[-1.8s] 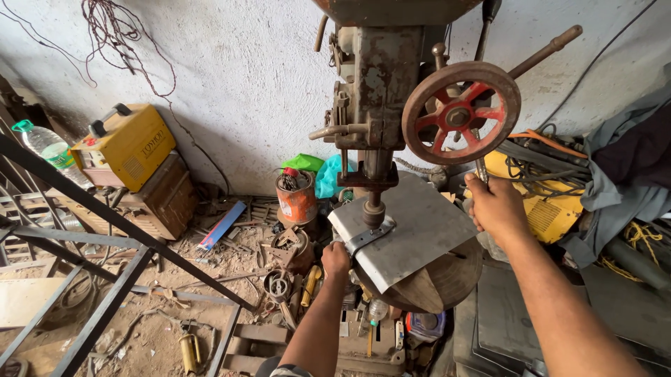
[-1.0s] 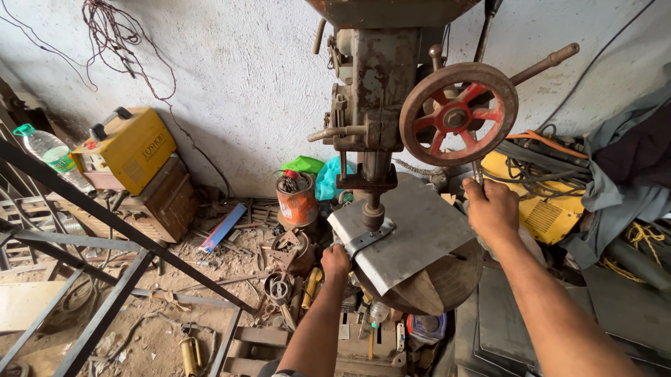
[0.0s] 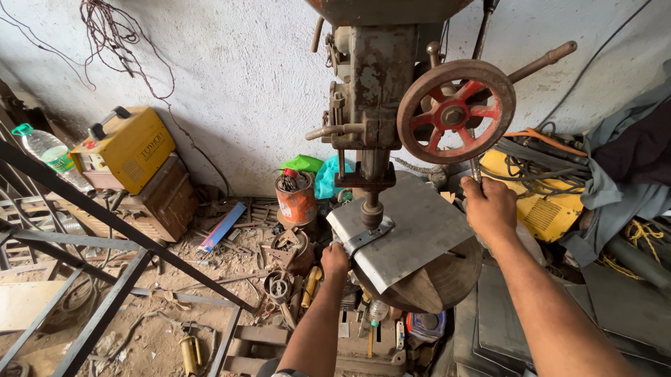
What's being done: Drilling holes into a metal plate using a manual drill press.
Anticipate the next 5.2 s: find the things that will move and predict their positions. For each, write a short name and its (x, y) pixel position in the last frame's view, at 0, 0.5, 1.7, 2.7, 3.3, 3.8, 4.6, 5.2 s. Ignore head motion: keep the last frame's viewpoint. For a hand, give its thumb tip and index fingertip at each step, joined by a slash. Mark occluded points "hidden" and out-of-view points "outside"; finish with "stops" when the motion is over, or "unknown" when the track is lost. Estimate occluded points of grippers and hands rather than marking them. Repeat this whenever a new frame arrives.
right hand: (464, 178)/(470, 194) (465, 178)/(471, 198) (464, 179)/(469, 198) (458, 180)/(466, 208) stops

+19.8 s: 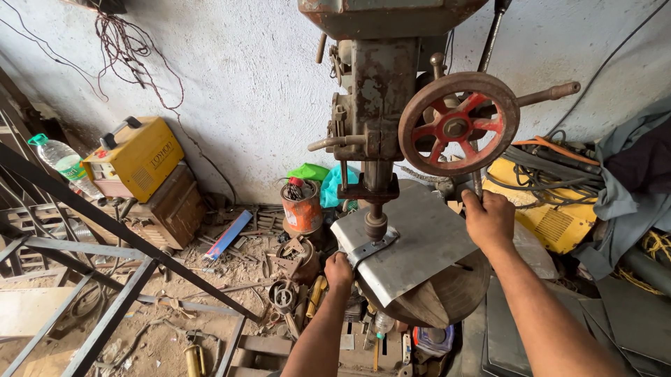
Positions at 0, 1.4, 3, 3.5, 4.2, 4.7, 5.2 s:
drill press spoked feed handle: (477, 183) (481, 189) hidden hidden (542, 117) (515, 170) (507, 174)

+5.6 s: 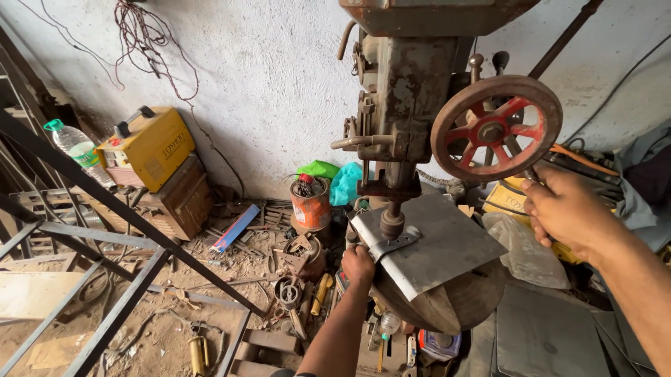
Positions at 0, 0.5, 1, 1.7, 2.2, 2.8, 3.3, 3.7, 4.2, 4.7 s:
right hand: (521, 183)/(514, 183) (519, 186)/(514, 183) (510, 189)/(518, 200) (512, 190)/(515, 199) (517, 187)/(512, 197) stops

